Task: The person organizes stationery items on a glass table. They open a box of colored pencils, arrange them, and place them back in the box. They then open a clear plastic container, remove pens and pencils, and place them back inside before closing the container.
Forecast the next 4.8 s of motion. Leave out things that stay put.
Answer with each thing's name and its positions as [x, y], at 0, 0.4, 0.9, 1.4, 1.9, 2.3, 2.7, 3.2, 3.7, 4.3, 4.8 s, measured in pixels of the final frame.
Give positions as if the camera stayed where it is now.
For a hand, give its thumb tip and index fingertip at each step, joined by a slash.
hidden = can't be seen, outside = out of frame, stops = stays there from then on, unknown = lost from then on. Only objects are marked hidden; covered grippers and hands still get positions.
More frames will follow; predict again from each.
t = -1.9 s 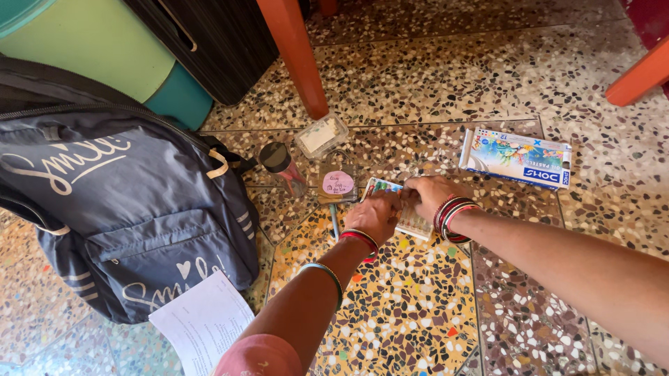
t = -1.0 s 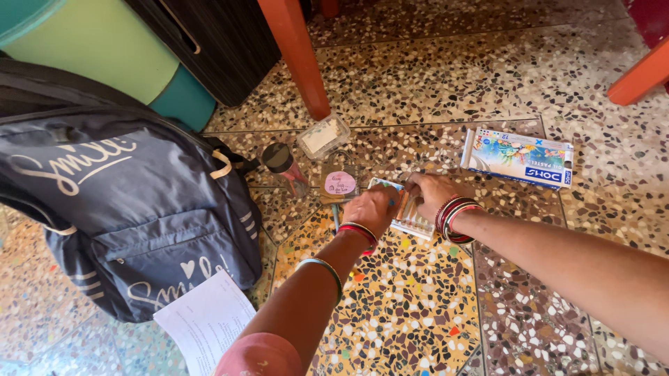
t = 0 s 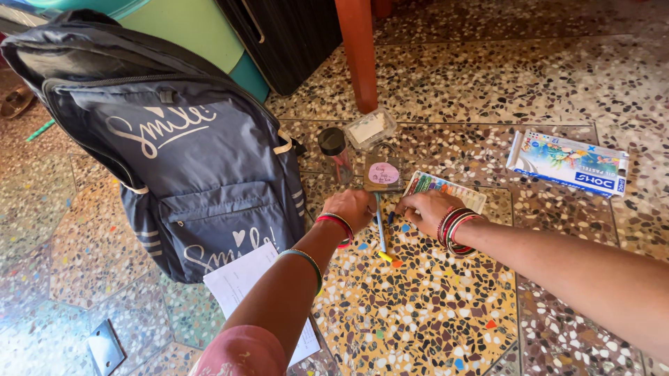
white tray of oil pastels: [445, 196] [445, 196] [445, 196] [445, 196] [445, 196] [464, 202] [464, 196] [456, 199] [454, 205] [445, 199] [439, 206]
dark navy oil pastel: hidden hidden hidden hidden [429, 203] [467, 194] stops
left hand: [370, 212]/[374, 210] [374, 218]/[382, 211] [385, 221]/[386, 213] [375, 225]/[374, 212] [389, 208]/[381, 205] [439, 197]/[431, 197] [443, 198]/[437, 198] [453, 191]/[448, 190] [434, 209]/[431, 207] [390, 261]/[388, 253] [415, 244]/[412, 238]
right hand: [410, 213]/[400, 212] [408, 220]/[390, 212] [411, 227]/[400, 214] [408, 231]/[402, 221] [437, 208]/[431, 204] [472, 199]/[466, 192] [476, 193]/[465, 182] [472, 195]/[469, 192] [451, 212]/[446, 206] [414, 249]/[412, 248] [445, 215]/[439, 211]

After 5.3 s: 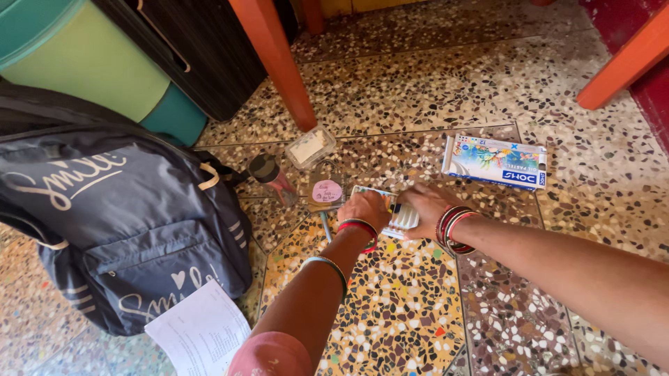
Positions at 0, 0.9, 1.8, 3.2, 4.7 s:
white tray of oil pastels: [387, 212] [385, 215] [363, 211] [389, 211] [360, 227]
DOMS oil pastel box: [495, 162] [495, 162] [495, 162] [495, 162] [455, 180]
left hand: [389, 214]/[381, 211] [379, 220]/[380, 215] [328, 226]/[319, 219] [369, 229]/[382, 191] [430, 176]/[426, 175]
right hand: [406, 237]/[402, 197] [404, 237]/[401, 192] [368, 245]/[363, 207] [418, 225]/[416, 174] [453, 225]/[416, 149]

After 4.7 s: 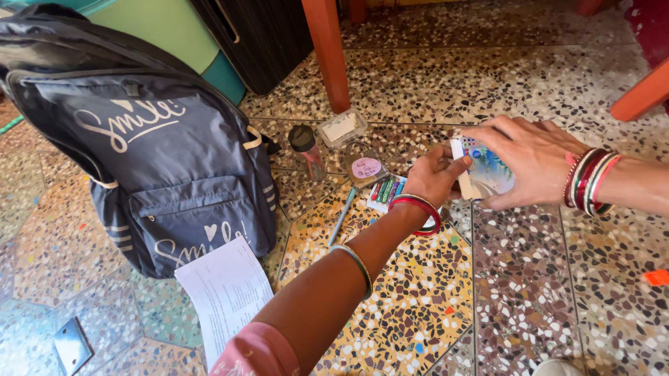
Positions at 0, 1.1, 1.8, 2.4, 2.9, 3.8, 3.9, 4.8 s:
white tray of oil pastels: [395, 197] [411, 197] [436, 190] [440, 197] [429, 208] [422, 209] [427, 209] hidden
DOMS oil pastel box: [491, 167] [528, 196] [512, 197] [497, 203] [479, 211] [478, 206] [474, 208] [458, 203]
left hand: [468, 160]/[463, 160] [414, 229]/[433, 180] [448, 220]/[444, 165] [455, 226]/[450, 173] [443, 235]/[437, 188] [415, 240]/[417, 188] [421, 241]/[424, 189] [416, 208]/[407, 171]
right hand: [487, 205]/[462, 129] [537, 238]/[483, 172] [513, 240]/[484, 172] [495, 241]/[474, 176] [481, 251]/[463, 187] [481, 244]/[455, 177] [480, 244]/[453, 184] [465, 205]/[477, 162]

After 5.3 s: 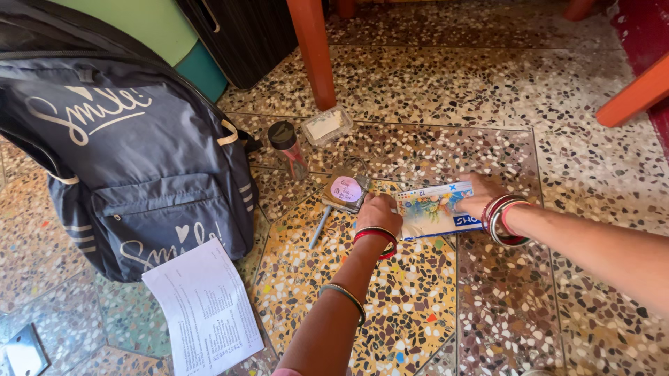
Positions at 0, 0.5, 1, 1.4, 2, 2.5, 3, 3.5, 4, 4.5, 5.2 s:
DOMS oil pastel box: [442, 210] [445, 200] [467, 193] [472, 179] [469, 169] [468, 170] [442, 188] [448, 178] [450, 179] [444, 182] [444, 185]
left hand: [394, 215]/[393, 205] [397, 208]/[385, 198] [400, 188]/[398, 183] [410, 172]/[405, 170] [404, 158]/[405, 156] [411, 177]/[407, 178] [429, 211]/[415, 197] [440, 186]/[421, 169] [442, 177]/[436, 160] [436, 176]/[432, 165] [430, 165]/[429, 165]
right hand: [454, 209]/[464, 178] [466, 181]/[460, 169] [494, 174]/[492, 160] [501, 159]/[491, 151] [503, 146]/[497, 139] [489, 137]/[479, 122] [456, 183]/[438, 175] [463, 174]/[439, 154] [461, 171]/[451, 161] [455, 173]/[449, 164] [449, 166]/[441, 164]

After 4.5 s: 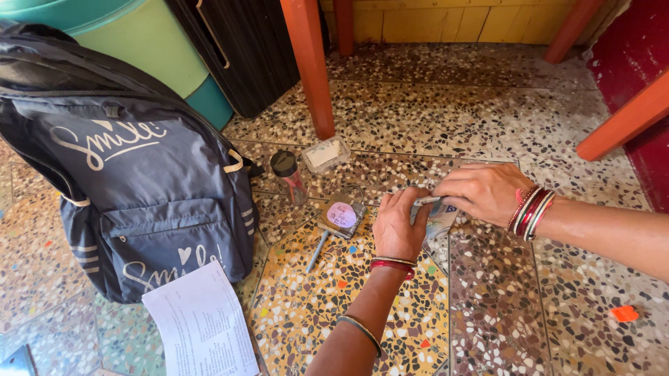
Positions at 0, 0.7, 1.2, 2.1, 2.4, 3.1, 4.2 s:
DOMS oil pastel box: [436, 211] [437, 213] [435, 218] [433, 220] [447, 236] [410, 222] [372, 220]
left hand: [428, 205]/[424, 195] [423, 194]/[422, 195] [424, 194]/[426, 197] [395, 202]/[407, 214] [420, 228]/[415, 232] [379, 198]/[375, 183] [361, 219]/[362, 220]
right hand: [446, 202]/[441, 194] [441, 195]/[434, 194] [447, 201]/[441, 197] [449, 218]/[436, 212] [473, 233]/[419, 229] [457, 264]/[408, 182] [392, 221]/[385, 212]

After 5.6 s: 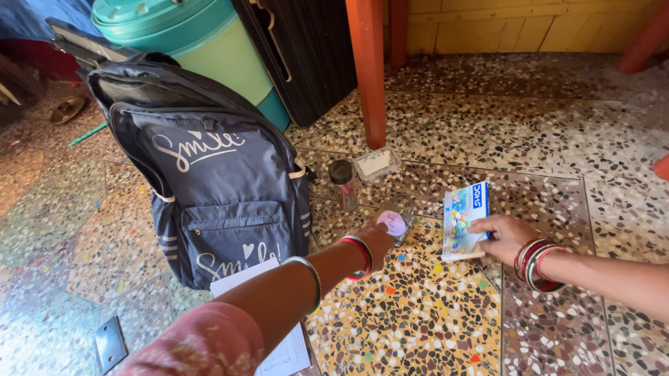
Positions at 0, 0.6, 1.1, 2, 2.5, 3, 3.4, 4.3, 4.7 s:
DOMS oil pastel box: [465, 221] [444, 214] [438, 225] [445, 240] [423, 239] [406, 240] stops
light blue pen: [363, 254] [363, 254] [363, 254] [376, 231] [378, 217] [381, 237] [371, 261] stops
clear plastic container with white label: [376, 165] [376, 165] [376, 165] [376, 165] [376, 165] [376, 165] [376, 165] [387, 153] [404, 183]
left hand: [376, 262]/[382, 252] [392, 255]/[417, 242] [426, 232]/[405, 226] [377, 254]/[357, 239] [387, 243]/[379, 240] [382, 250]/[377, 239] [375, 239]/[370, 220] [386, 174]/[375, 146] [389, 201]/[394, 172]
right hand: [479, 245]/[467, 229] [474, 234]/[465, 209] [451, 248]/[460, 230] [461, 244]/[461, 242] [438, 243]/[434, 239] [424, 250]/[419, 245] [433, 237]/[432, 207] [408, 187]/[391, 157] [416, 202]/[403, 163]

